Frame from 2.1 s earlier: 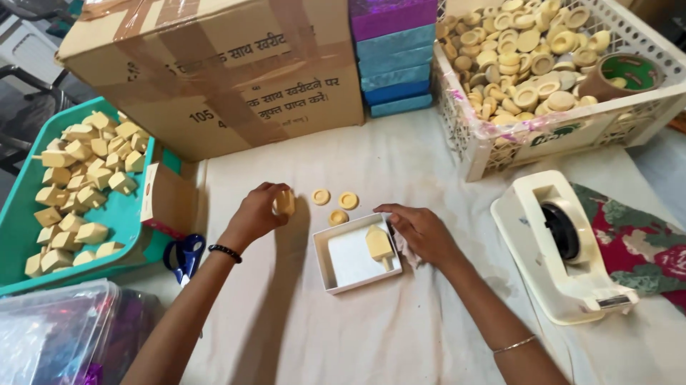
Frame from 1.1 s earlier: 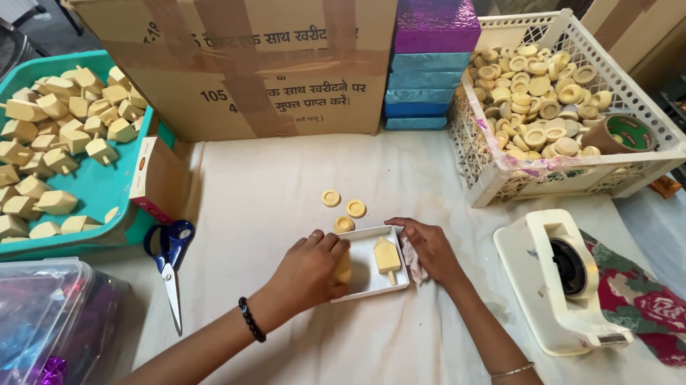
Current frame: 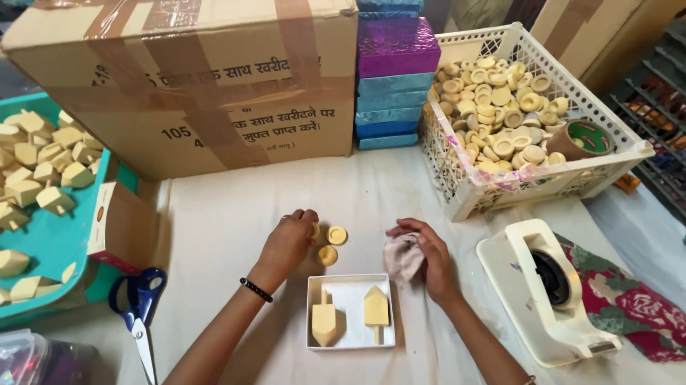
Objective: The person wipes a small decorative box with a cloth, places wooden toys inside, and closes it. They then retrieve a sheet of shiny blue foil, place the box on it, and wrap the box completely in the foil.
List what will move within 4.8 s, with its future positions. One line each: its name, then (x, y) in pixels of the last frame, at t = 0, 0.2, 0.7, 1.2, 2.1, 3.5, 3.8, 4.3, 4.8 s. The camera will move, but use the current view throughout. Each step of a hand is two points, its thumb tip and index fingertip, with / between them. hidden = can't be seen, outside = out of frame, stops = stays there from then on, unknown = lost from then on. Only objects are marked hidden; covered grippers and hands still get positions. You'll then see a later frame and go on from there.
round wooden disc: (313, 229) (339, 238) (345, 288) (348, 285) (343, 288) (343, 288) (343, 288) (343, 288) hidden
round wooden disc: (337, 235) (337, 235) (337, 235) (337, 235) (337, 235) (337, 235) (337, 235) (316, 255) (348, 301)
pale pink cloth: (402, 258) (373, 244) (383, 255) (382, 253) (385, 255) (378, 254) stops
left hand: (314, 238)/(317, 230) (337, 250)/(335, 238) (345, 281)/(345, 276) (349, 286)/(354, 275) (339, 286)/(365, 252) (336, 327)/(359, 298) (320, 273)/(341, 259) (309, 258)/(314, 242) (346, 311)/(338, 294)
right hand: (422, 234)/(396, 228) (389, 255)/(391, 222) (396, 236)/(392, 229) (391, 238)/(388, 231) (387, 239)/(385, 234) stops

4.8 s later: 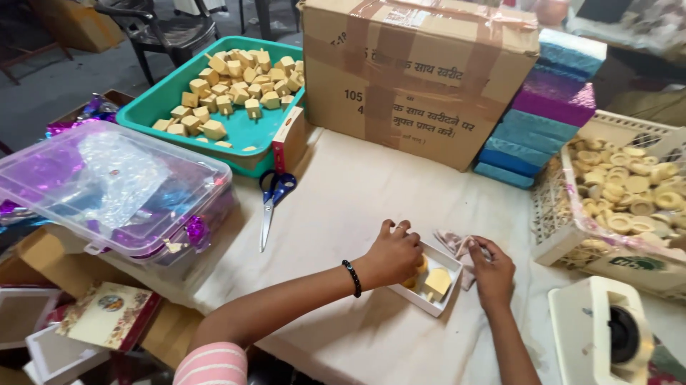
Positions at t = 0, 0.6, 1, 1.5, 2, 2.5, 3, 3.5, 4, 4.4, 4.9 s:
small white box base: (427, 278) (427, 278) (427, 278) (427, 278) (427, 278) (427, 278) (418, 302) (420, 258) (406, 251) (396, 250) hidden
floral box lid: (290, 140) (290, 140) (295, 131) (410, 222) (436, 253) (428, 259) (424, 264) (414, 294) (414, 294) (418, 272) (418, 273)
pale pink cloth: (457, 252) (475, 253) (505, 259) (492, 271) (506, 261) stops
left hand: (412, 272)/(413, 256) (325, 177)/(308, 161) (315, 164)/(291, 147) (390, 245)/(379, 201) (375, 260)/(391, 256) (396, 256)/(395, 223) (398, 269)/(399, 223) (390, 262)/(405, 231) (377, 308)/(406, 234) (384, 303)/(400, 224) (387, 301)/(407, 234)
right hand: (472, 242)/(471, 238) (491, 242)/(492, 231) (493, 247)/(543, 234) (498, 270)/(516, 242) (483, 243)/(466, 240) (469, 245)/(462, 235) (461, 254)/(457, 246) (462, 257)/(454, 258) (443, 302)/(440, 285) (446, 262)/(441, 255) (445, 258)/(441, 254)

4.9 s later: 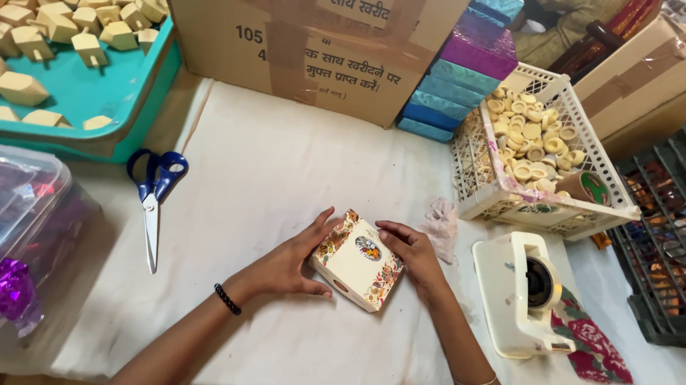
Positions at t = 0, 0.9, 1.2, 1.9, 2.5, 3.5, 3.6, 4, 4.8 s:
floral box lid: (359, 260) (359, 257) (358, 257) (338, 248) (344, 250) (353, 215) (358, 216) stops
clear plastic container lid: (28, 203) (28, 203) (28, 203) (28, 203) (28, 203) (28, 203) (28, 203) outside outside
left hand: (331, 301)/(341, 217) (332, 263)/(337, 221) (336, 271)/(337, 225) (323, 270)/(320, 203) (316, 274)/(297, 230) outside outside outside outside
right hand: (382, 234)/(376, 227) (373, 237)/(368, 229) (373, 237)/(387, 200) (334, 256)/(345, 213) (367, 279)/(343, 248) (360, 240)/(360, 218) (356, 241)/(354, 218) (201, 246)/(194, 232) (2, 142)/outside

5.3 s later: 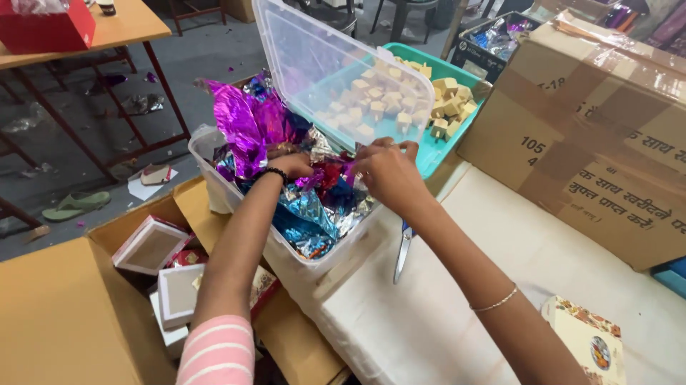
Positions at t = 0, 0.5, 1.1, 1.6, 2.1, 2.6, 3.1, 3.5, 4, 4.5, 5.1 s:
clear plastic container lid: (341, 80) (288, 163) (282, 137) (288, 131) (310, 84) (280, 150) (512, 264) stops
blue and silver foil sheet: (311, 217) (306, 236) (298, 203) (312, 204) (441, 174) (653, 267) outside outside outside outside outside
crumpled purple foil: (249, 126) (239, 139) (232, 130) (235, 129) (241, 113) (247, 104) (247, 104) hidden hidden hidden hidden
left hand: (308, 170)/(305, 170) (306, 169)/(305, 162) (303, 137)/(285, 130) (308, 133)/(297, 120) (303, 150)/(295, 148) (320, 183)/(324, 151) (404, 301)/(361, 299) outside outside (669, 227)/(631, 178) outside
right hand: (366, 181)/(353, 172) (321, 209)/(325, 199) (344, 217)/(347, 214) (343, 221)/(335, 197) (512, 182)/(510, 140) (598, 316)/(618, 341) (659, 358)/outside outside outside outside outside

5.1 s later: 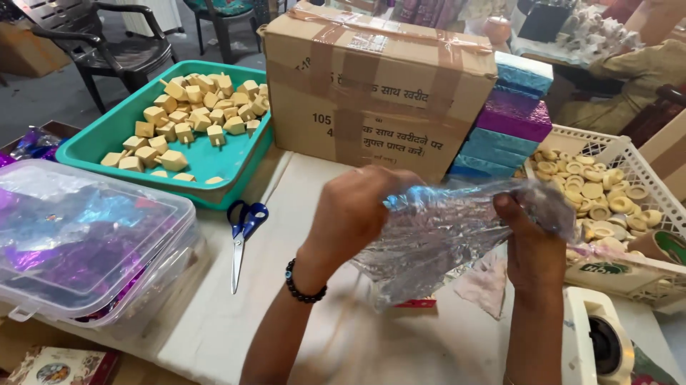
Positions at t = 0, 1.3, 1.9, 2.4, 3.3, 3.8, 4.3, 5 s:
blue and silver foil sheet: (450, 233) (474, 185) (464, 195) (427, 178) (425, 235) (333, 206) (335, 182) (337, 159)
left hand: (396, 198)/(412, 189) (362, 203)/(381, 191) (369, 261)/(383, 256) (371, 185)/(353, 159) (351, 185)/(342, 154) (264, 193)/(267, 185) unknown
right hand: (507, 208)/(518, 189) (537, 214)/(575, 180) (535, 220)/(543, 219) (539, 218)/(509, 217) (490, 224)/(494, 205) (481, 223)/(482, 214) (608, 236)/(611, 232) (636, 219)/(634, 222)

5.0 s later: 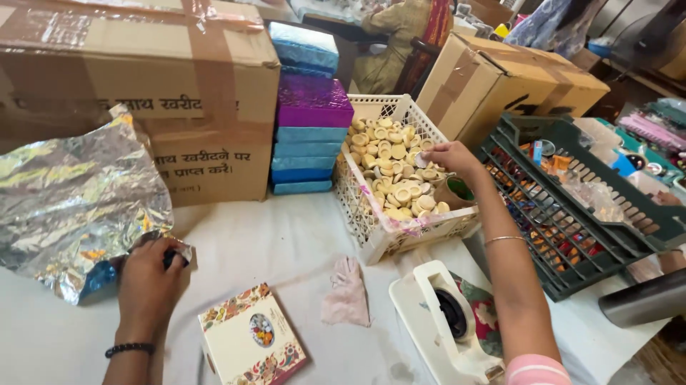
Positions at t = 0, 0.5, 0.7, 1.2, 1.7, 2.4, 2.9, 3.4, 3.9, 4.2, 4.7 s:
blue and silver foil sheet: (80, 209) (72, 207) (75, 205) (78, 196) (69, 199) (74, 201) (71, 205) (64, 197) (52, 210) (41, 210) (67, 212)
left hand: (179, 257)/(178, 247) (183, 254)/(181, 247) (183, 253)/(179, 245) (183, 252)/(178, 243) (182, 249)/(176, 240) stops
right hand: (424, 155)/(423, 157) (415, 162)/(413, 148) (411, 173)/(407, 155) (431, 179)/(425, 159) (398, 188)/(387, 172) (404, 198)/(387, 184) (385, 185)/(373, 167) (441, 176)/(434, 161) (403, 170)/(388, 150) (403, 170)/(373, 138) (405, 160)/(385, 141)

